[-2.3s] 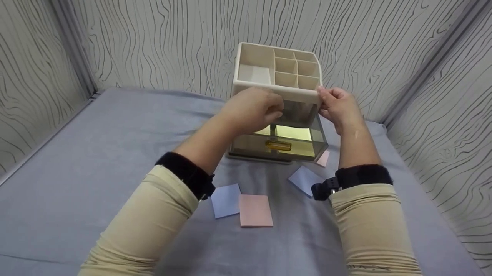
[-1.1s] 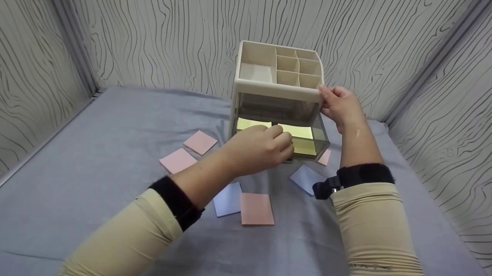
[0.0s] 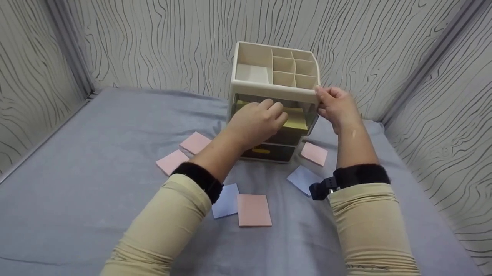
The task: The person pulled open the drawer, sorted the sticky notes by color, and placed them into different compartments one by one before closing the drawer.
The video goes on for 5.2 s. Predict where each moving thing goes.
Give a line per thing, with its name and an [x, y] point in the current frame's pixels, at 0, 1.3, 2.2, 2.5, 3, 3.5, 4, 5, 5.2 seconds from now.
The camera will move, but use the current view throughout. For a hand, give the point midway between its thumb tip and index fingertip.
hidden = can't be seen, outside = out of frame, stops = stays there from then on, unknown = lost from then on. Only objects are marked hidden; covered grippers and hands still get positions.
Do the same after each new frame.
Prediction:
translucent drawer with amber handle: [274, 120] [273, 107] stops
translucent drawer with amber handle: [278, 137] [278, 137] [278, 137] [270, 131] [270, 131] [267, 140] [266, 150] [266, 157] [267, 157]
left hand: [282, 123] [282, 109] [271, 130] [275, 136] [272, 137] [271, 145] [271, 155] [272, 169] [272, 169]

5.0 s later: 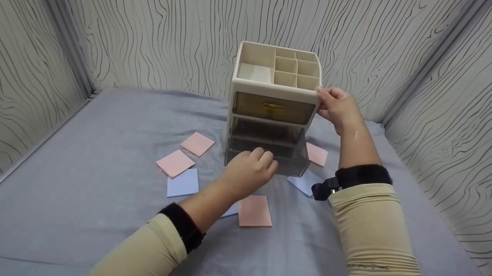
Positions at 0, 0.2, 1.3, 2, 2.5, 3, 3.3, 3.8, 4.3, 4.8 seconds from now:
blue sticky note pad: [231, 210] [231, 210] [231, 210] [225, 209] [224, 207] [224, 203] [227, 194] [245, 177] [260, 131] [257, 137]
left hand: [273, 169] [272, 170] [242, 199] [241, 209] [240, 194] [239, 190] [242, 186] [258, 166] [265, 124] [266, 129]

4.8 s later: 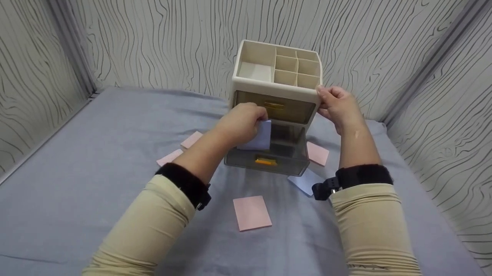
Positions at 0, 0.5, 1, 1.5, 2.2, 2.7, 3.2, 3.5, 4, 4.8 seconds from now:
blue sticky note pad: [257, 136] [255, 143] [255, 145] [256, 148] [255, 147] [246, 147] stops
blue sticky note pad: [181, 183] [181, 183] [181, 183] [181, 183] [181, 183] [181, 183] [181, 183] [181, 183] [191, 184] [188, 184]
left hand: [266, 128] [260, 142] [260, 145] [259, 147] [258, 147] [245, 135] [211, 145] [205, 177] [199, 186] [202, 184]

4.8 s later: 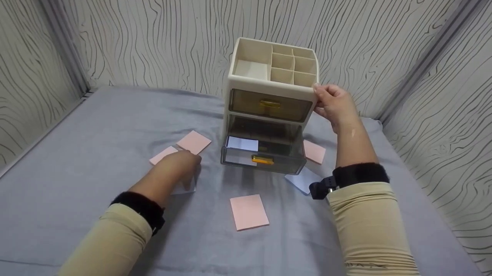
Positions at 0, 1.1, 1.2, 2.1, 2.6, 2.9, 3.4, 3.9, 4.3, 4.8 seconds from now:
blue sticky note pad: [183, 185] [181, 185] [180, 185] [179, 179] [180, 174] [185, 163] [197, 135] [218, 119] [243, 119] [248, 138]
left hand: [199, 183] [196, 185] [196, 185] [196, 173] [195, 168] [200, 158] [209, 131] [230, 116] [252, 119] [260, 139]

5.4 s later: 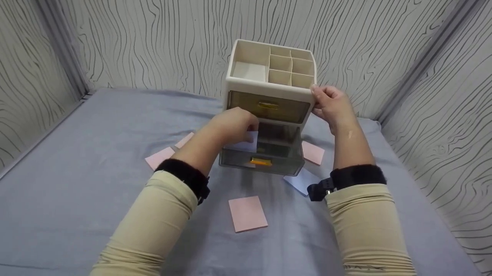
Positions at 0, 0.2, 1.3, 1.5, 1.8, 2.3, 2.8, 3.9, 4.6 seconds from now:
left hand: [258, 145] [258, 143] [252, 148] [251, 148] [259, 138] [248, 86] [238, 81] stops
right hand: [317, 97] [317, 97] [317, 97] [317, 97] [317, 96] [317, 97] [316, 97] [318, 97] [318, 160]

